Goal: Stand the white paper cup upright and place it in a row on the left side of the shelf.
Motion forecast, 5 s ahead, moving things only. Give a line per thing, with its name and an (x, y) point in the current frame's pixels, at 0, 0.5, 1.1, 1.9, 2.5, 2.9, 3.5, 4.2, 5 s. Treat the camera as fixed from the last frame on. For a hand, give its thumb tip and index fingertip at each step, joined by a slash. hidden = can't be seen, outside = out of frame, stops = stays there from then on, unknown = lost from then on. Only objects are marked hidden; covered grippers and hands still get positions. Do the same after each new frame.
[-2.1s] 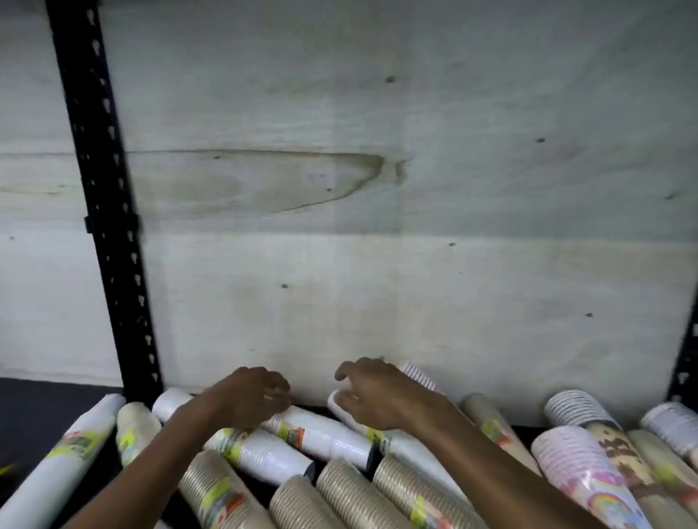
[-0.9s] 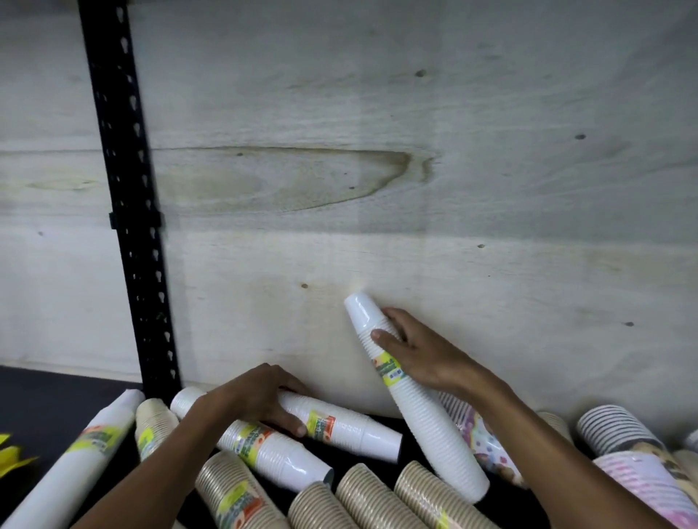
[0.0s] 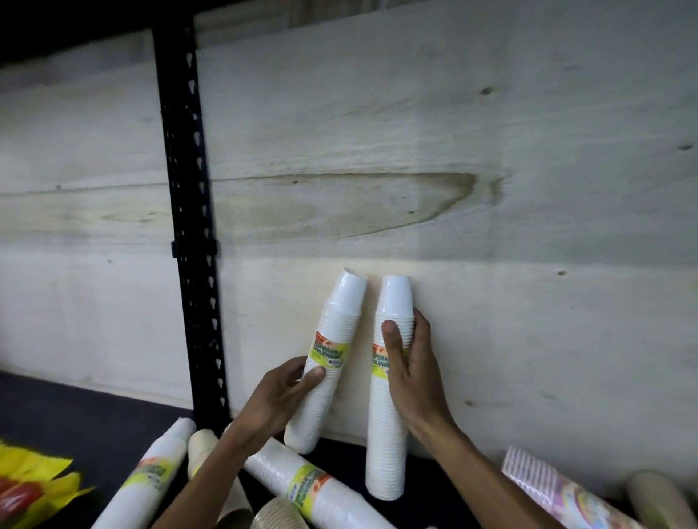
tall white paper cup stack: (326, 360) (322, 374) (310, 378) (304, 366) (299, 365) stops
tall white paper cup stack: (389, 387) (380, 388) (374, 389) (345, 370) (336, 369) stops
tall white paper cup stack: (311, 488) (311, 488) (311, 488) (311, 488) (311, 488) (311, 488) (303, 490) (318, 463) (402, 392)
brown paper cup stack: (213, 471) (213, 471) (213, 471) (213, 471) (213, 471) (213, 471) (198, 516) (186, 495) (243, 415)
left hand: (324, 368)/(330, 371) (323, 384)/(321, 392) (321, 438)/(316, 399) (312, 431)/(308, 386) (305, 430)/(302, 389) (302, 436)/(298, 390) (230, 455)/(205, 455) (225, 468)/(195, 457) (266, 433)/(238, 393)
right hand: (389, 325)/(394, 310) (365, 364)/(386, 339) (358, 454)/(374, 408) (333, 437)/(357, 403) (325, 435)/(352, 403) (318, 434)/(349, 410) (322, 483)/(360, 496) (349, 457)/(356, 445) (400, 335)/(430, 290)

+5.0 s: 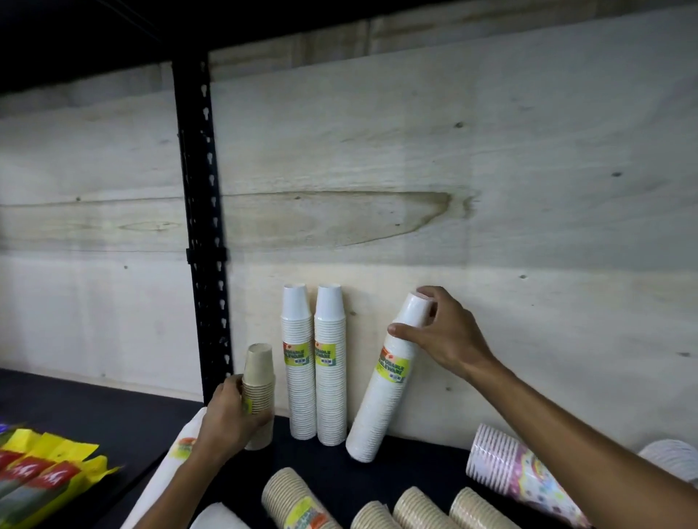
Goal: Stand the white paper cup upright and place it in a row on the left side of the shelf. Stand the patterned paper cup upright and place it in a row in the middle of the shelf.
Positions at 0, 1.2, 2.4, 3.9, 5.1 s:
tall white paper cup stack: (389, 376) (375, 369) stops
pink patterned paper cup stack: (526, 474) (526, 474) (526, 474) (535, 473) (453, 417)
slim brown paper cup stack: (609, 482) (609, 482) (609, 482) (610, 525) (579, 417)
left hand: (273, 417)/(247, 383) (271, 426)/(247, 394) (280, 433)/(249, 412) (511, 504)/(523, 433) (477, 446)/(442, 411)
right hand: (388, 329)/(414, 291) (362, 389)/(381, 357) (366, 402)/(384, 380) (577, 454)/(608, 438) (600, 450)/(593, 426)

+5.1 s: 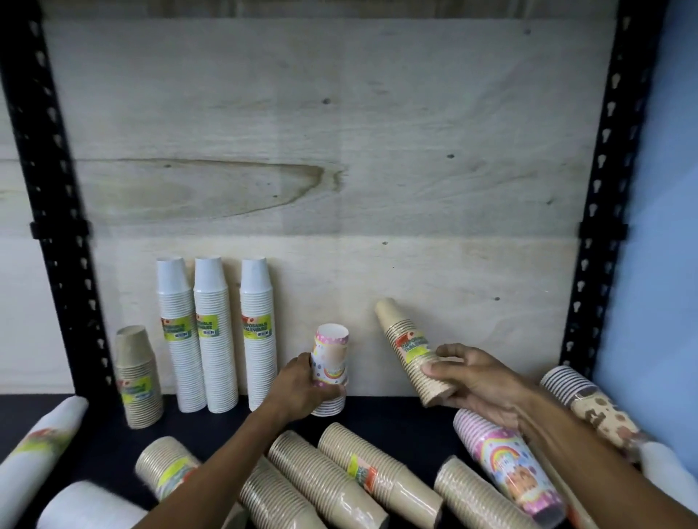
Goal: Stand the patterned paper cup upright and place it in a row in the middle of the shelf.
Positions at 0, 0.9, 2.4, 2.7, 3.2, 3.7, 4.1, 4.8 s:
slim brown paper cup stack: (413, 351) (364, 370) (373, 366) stops
pink patterned paper cup stack: (509, 467) (509, 467) (514, 461) (500, 446) (440, 392) (428, 402) (432, 403) (424, 381)
brown patterned paper cup stack: (503, 391) (503, 391) (504, 404) (502, 404) (496, 398) (500, 390) (514, 383) (495, 377)
left hand: (346, 388)/(322, 365) (330, 397)/(310, 365) (525, 437)/(467, 413) (516, 428)/(458, 396) (465, 379)/(406, 328) (450, 399)/(409, 366) (455, 404)/(419, 364) (426, 388)/(438, 355)
right hand: (424, 373)/(428, 358) (359, 407)/(374, 366) (472, 385)/(506, 382) (473, 380)/(504, 384) (476, 362)/(496, 383) (482, 364)/(482, 383) (508, 372)/(504, 381) (483, 366)/(492, 332)

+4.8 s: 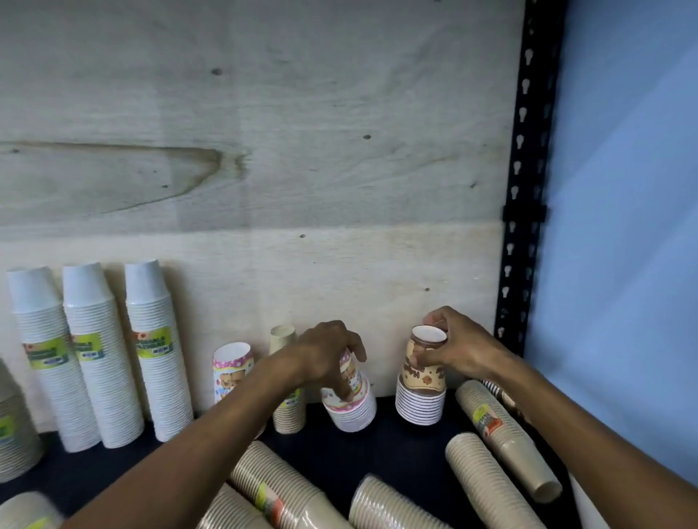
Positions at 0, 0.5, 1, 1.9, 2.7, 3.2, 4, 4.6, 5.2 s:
brown patterned paper cup stack: (422, 374) (419, 382) (395, 377) stops
slim brown paper cup stack: (507, 438) (507, 438) (507, 438) (506, 437) (482, 374) (452, 371) (452, 383) stops
brown paper cup stack: (492, 483) (492, 483) (492, 483) (505, 492) (425, 423) (388, 420) (406, 385) (413, 381) (414, 397)
left hand: (351, 394)/(366, 355) (347, 386)/(370, 346) (341, 373)/(362, 330) (509, 460)/(443, 414) (423, 378)/(399, 335) (373, 403)/(353, 370) (369, 360)/(374, 373) (351, 435)/(329, 454) (345, 449)/(319, 469)
right hand: (411, 363)/(423, 325) (414, 373)/(412, 340) (394, 368)/(396, 341) (487, 429)/(524, 430) (469, 360)/(502, 329) (435, 355)/(466, 321) (433, 344)/(436, 367) (413, 350)/(433, 326) (395, 373)/(421, 339)

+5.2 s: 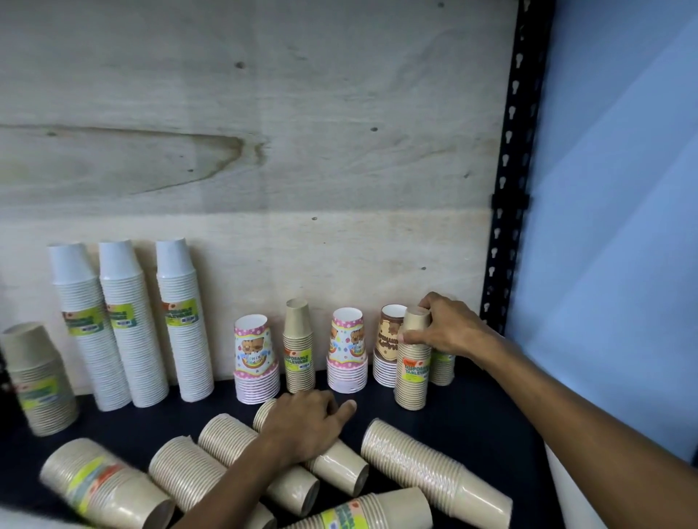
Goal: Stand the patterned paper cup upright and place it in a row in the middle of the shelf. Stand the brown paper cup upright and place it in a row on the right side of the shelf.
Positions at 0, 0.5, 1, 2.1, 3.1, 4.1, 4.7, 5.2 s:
brown patterned paper cup stack: (519, 370) (519, 370) (519, 370) (524, 348) (575, 313) (545, 346) (535, 346) (529, 343)
tall white paper cup stack: (573, 493) (573, 493) (573, 493) (583, 436) (500, 361) (487, 338) (482, 338) (482, 328)
left hand: (355, 400)/(331, 419) (355, 399)/(332, 418) (355, 395)/(341, 403) (608, 449)/(536, 417) (516, 355)/(483, 329) (502, 397)/(462, 319) (492, 405)/(457, 353) (493, 392)/(457, 356)
right hand: (397, 338)/(418, 310) (386, 337)/(408, 313) (418, 318)/(443, 317) (508, 385)/(517, 345) (521, 290)/(542, 276) (510, 330)/(506, 306) (515, 328)/(499, 307) (509, 325)/(503, 312)

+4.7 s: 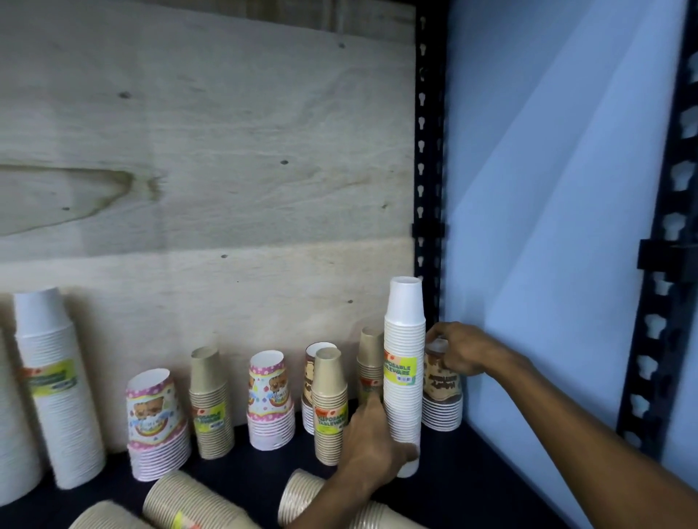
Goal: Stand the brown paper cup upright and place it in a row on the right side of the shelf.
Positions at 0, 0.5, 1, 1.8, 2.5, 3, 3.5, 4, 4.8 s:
brown patterned paper cup stack: (442, 386) (440, 382) (441, 384) (430, 401) stops
tall white paper cup stack: (404, 375) (406, 363) stops
brown paper cup stack: (199, 506) (199, 506) (199, 506) (199, 506) outside (252, 478) (258, 462) (277, 456) (317, 454)
brown paper cup stack: (344, 507) (344, 507) (344, 507) (344, 507) outside outside (342, 488) (340, 476) (336, 473)
left hand: (420, 448)/(386, 392) (422, 432)/(387, 394) (424, 435)/(387, 391) (380, 460)/(356, 447) outside/(258, 484) (255, 509)/(267, 433) (296, 464)/(258, 417) (292, 514)/(274, 429) (331, 512)/(315, 430)
right hand: (441, 358)/(426, 337) (436, 355)/(431, 342) (441, 355)/(434, 340) (454, 419)/(470, 420) outside/(368, 480) (388, 448)/(386, 411) (371, 426)/(381, 378) (370, 499)/(372, 430) (369, 489)/(370, 432)

